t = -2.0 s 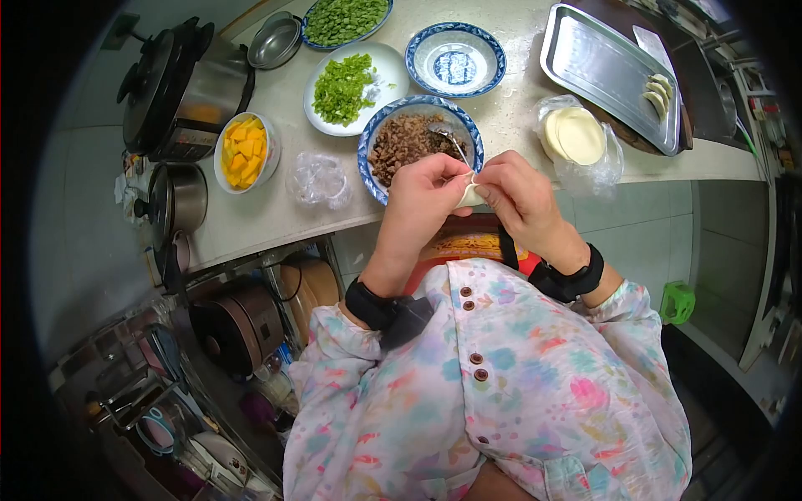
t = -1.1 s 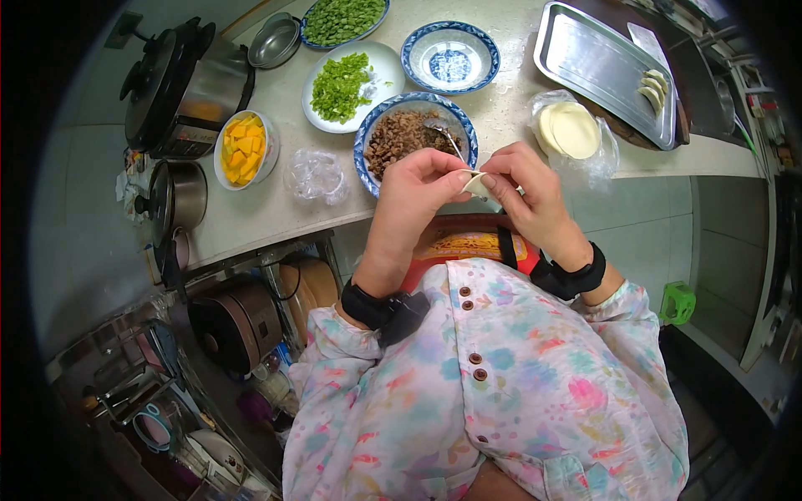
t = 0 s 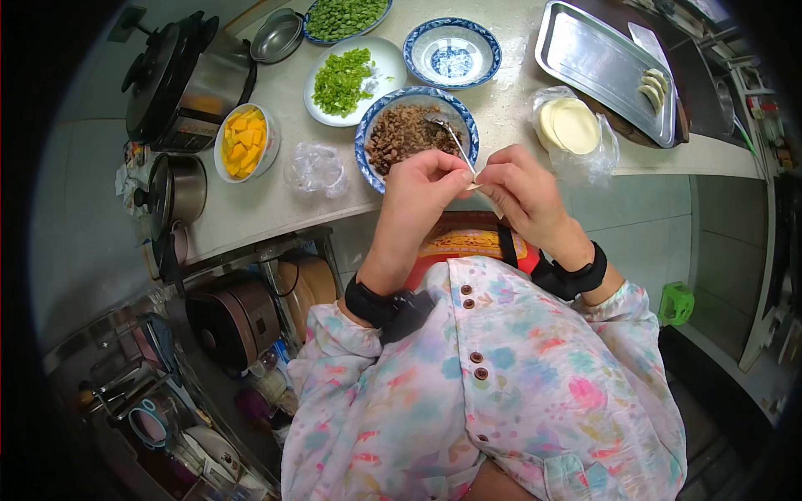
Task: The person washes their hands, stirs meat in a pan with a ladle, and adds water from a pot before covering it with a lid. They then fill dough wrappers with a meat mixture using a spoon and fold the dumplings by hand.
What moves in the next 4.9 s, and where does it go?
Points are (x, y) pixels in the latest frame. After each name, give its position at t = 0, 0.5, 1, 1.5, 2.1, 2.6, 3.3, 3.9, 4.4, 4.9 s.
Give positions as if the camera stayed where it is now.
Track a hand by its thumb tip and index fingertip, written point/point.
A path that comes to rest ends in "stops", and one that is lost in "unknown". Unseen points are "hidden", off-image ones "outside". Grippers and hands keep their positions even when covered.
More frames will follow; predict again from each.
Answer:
folded dumpling: (476, 188) (481, 178) (500, 169) (519, 162) (627, 152) (680, 130) (646, 104) hidden hidden hidden
left hand: (469, 172)/(471, 168) (482, 182)/(481, 169) (498, 173)/(502, 151) (500, 159)/(502, 139) (621, 150)/(625, 132) (684, 137)/(665, 104) (559, 181)/(541, 168) (423, 341)/(418, 334) (448, 335)/(448, 336) (438, 323)/(441, 323)
right hand: (489, 185)/(487, 177) (500, 174)/(499, 163) (518, 171)/(517, 154) (531, 166)/(538, 143) (636, 162)/(642, 139) (684, 138)/(686, 119) (655, 111)/(653, 97) (500, 238)/(497, 236) (465, 204)/(467, 200) (461, 195)/(463, 193)

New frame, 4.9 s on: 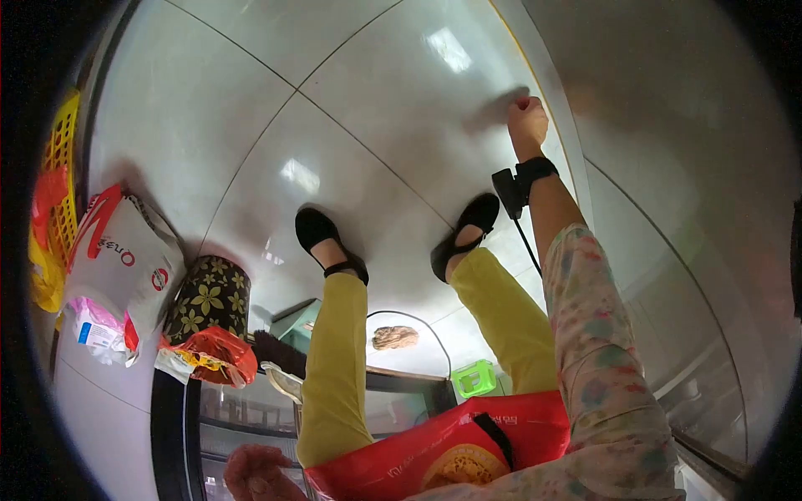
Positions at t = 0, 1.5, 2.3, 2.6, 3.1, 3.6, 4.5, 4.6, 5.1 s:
left hand: (246, 482)/(242, 451) (258, 447)/(259, 423) (260, 493)/(255, 464) outside/(220, 481) (244, 454)/(242, 430) (248, 454)/(247, 427) outside outside unknown
right hand: (515, 103)/(519, 103) (511, 103)/(520, 107) (278, 311)/(278, 303) (207, 404)/(195, 400) (467, 116)/(476, 117) (463, 114)/(468, 116) (210, 421)/(196, 413) (235, 451)/(221, 445) unknown

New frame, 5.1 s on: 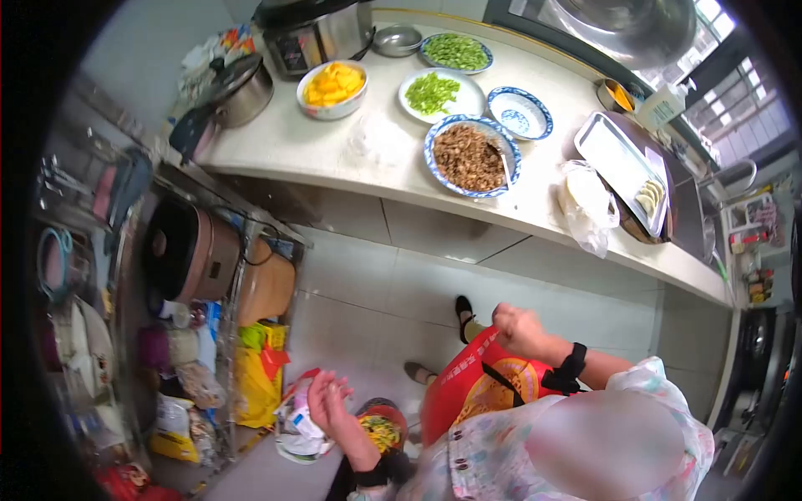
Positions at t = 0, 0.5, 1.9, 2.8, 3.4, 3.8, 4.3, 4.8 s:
round dough wrapper: hidden hidden (451, 144) (422, 155) (449, 153) (465, 156) (450, 161) (445, 163)
metal spoon: (504, 163) (504, 163) (504, 163) (511, 165) (532, 149) (496, 152) (519, 152) (519, 160)
left hand: (329, 387)/(321, 375) (550, 197)/(543, 179) (442, 126)/(449, 124) (411, 135)/(430, 138) (442, 135)/(455, 134) (452, 139)/(471, 137) (445, 146)/(457, 141) (438, 148)/(449, 143)
right hand: (502, 333)/(503, 329) (609, 209)/(617, 210) (530, 199)/(515, 176) (531, 157)/(524, 162) (557, 136)/(545, 140) (511, 172)/(512, 151) (530, 155)/(530, 147) (540, 153)/(531, 156)

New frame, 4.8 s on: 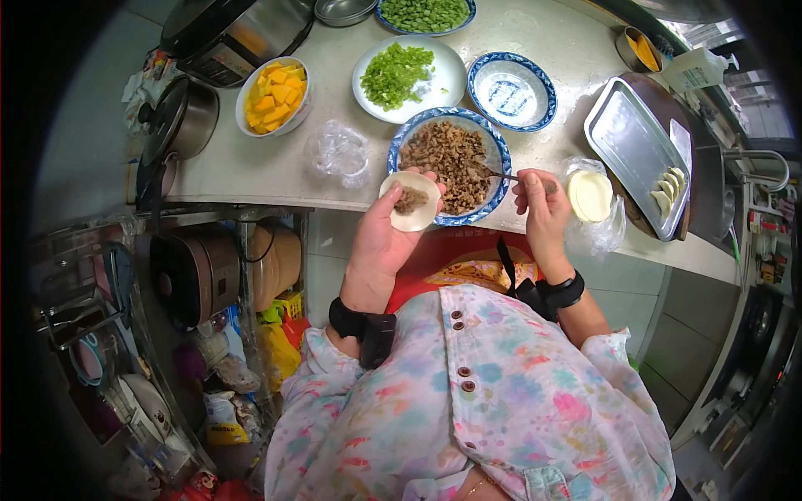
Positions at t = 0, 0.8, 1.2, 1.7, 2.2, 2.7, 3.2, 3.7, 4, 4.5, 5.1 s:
round dough wrapper: (410, 200) (441, 186) (434, 191) (437, 200) (442, 200) (448, 190) (456, 189) (453, 166) (453, 174) (456, 185) (460, 199)
metal spoon: (506, 177) (472, 203) (497, 186) (488, 210) stops
left hand: (399, 185)/(414, 168) (425, 165)/(449, 154) (421, 171)/(443, 159) (431, 179)/(446, 168) (448, 184)/(458, 170) (457, 175)/(466, 155) (464, 179)/(477, 164) (440, 152)/(460, 140) (438, 154)/(464, 140) (444, 165)/(469, 149) (471, 191)/(476, 170)
right hand: (533, 176)/(521, 175) (490, 242)/(486, 231) (509, 221)/(509, 204) (486, 239)/(493, 202) (500, 109)/(516, 108) (473, 177)/(458, 157) (492, 171)/(471, 156) (457, 226)/(449, 194) (491, 215)/(485, 185) (502, 214)/(496, 196) (489, 219)/(489, 210)

